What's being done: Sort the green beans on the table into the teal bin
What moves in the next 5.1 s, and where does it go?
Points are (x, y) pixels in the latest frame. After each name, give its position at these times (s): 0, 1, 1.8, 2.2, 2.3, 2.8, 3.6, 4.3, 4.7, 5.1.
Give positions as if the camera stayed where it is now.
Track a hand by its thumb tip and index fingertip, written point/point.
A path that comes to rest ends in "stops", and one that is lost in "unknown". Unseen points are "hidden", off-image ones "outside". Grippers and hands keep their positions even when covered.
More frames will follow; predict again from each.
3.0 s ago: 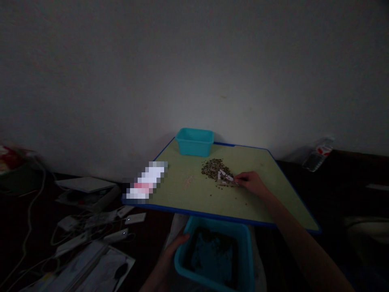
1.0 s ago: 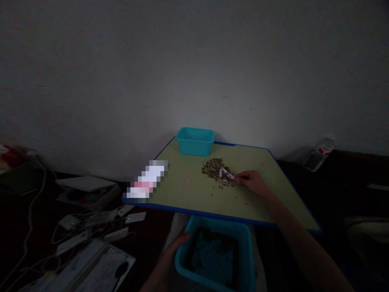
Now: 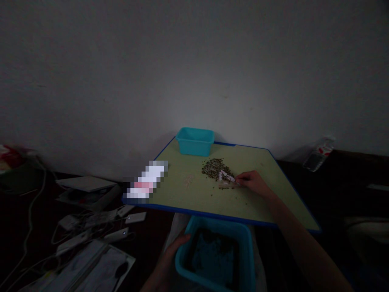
clear plastic triangle ruler: (226, 178) (226, 181) (226, 180) (226, 181) (226, 181) (226, 179) (225, 182) (241, 181) (238, 184) (237, 188)
left hand: (193, 232)/(200, 224) (192, 232)/(198, 224) (192, 232)/(200, 224) (192, 232)/(199, 224) (193, 232)/(199, 224) (192, 232)/(200, 226) (192, 232)/(200, 224) (193, 233)/(202, 227) (196, 234)/(208, 227) (196, 234)/(207, 226)
right hand: (237, 181)/(235, 182) (237, 183)/(236, 184) (237, 182)/(236, 184) (237, 183)/(236, 184) (237, 183)/(236, 184) (237, 182)/(236, 183) (237, 183)/(235, 185) (253, 185)/(250, 186) (251, 188)/(247, 189) (250, 192)/(247, 194)

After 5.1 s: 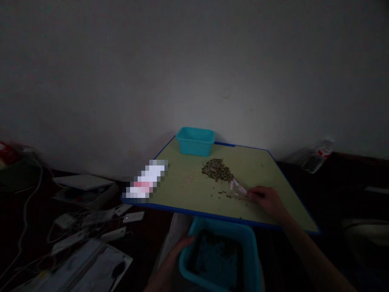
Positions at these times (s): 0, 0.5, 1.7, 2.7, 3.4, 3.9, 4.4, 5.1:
clear plastic triangle ruler: (237, 189) (254, 196) (246, 190) (231, 185) (228, 178) (220, 184) (216, 199) (214, 203)
left hand: (196, 235)/(206, 226) (199, 237)/(211, 232) (196, 232)/(206, 226) (195, 229)/(203, 221) (193, 228)/(199, 223) stops
right hand: (250, 193)/(247, 195) (270, 205)/(267, 205) (259, 199)/(256, 199) (244, 189)/(239, 191) (240, 183)/(236, 183) (233, 187)/(228, 188) (231, 203)/(226, 206) (230, 208)/(225, 211)

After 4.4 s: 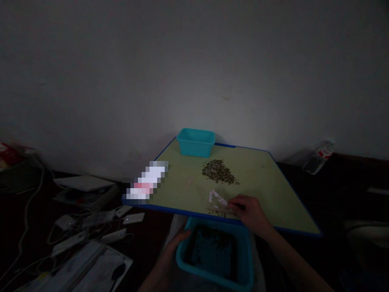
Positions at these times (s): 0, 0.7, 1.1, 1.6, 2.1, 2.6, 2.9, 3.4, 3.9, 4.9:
clear plastic triangle ruler: (217, 200) (215, 204) (235, 175) (228, 169) (226, 172) (224, 174) (223, 175) (222, 177) stops
left hand: (194, 229)/(201, 221) (194, 229)/(199, 222) (193, 228)/(200, 223) (192, 230)/(199, 226) (193, 231)/(200, 228) (193, 232)/(202, 231) (193, 232)/(202, 232) (193, 232)/(203, 235) (193, 232)/(203, 232) (193, 232)/(203, 230)
right hand: (232, 204)/(227, 207) (231, 209)/(225, 212) (246, 183)/(242, 183) (239, 175)/(235, 175) (237, 177)/(233, 177) (235, 178)/(232, 179) (235, 180)/(231, 180) stops

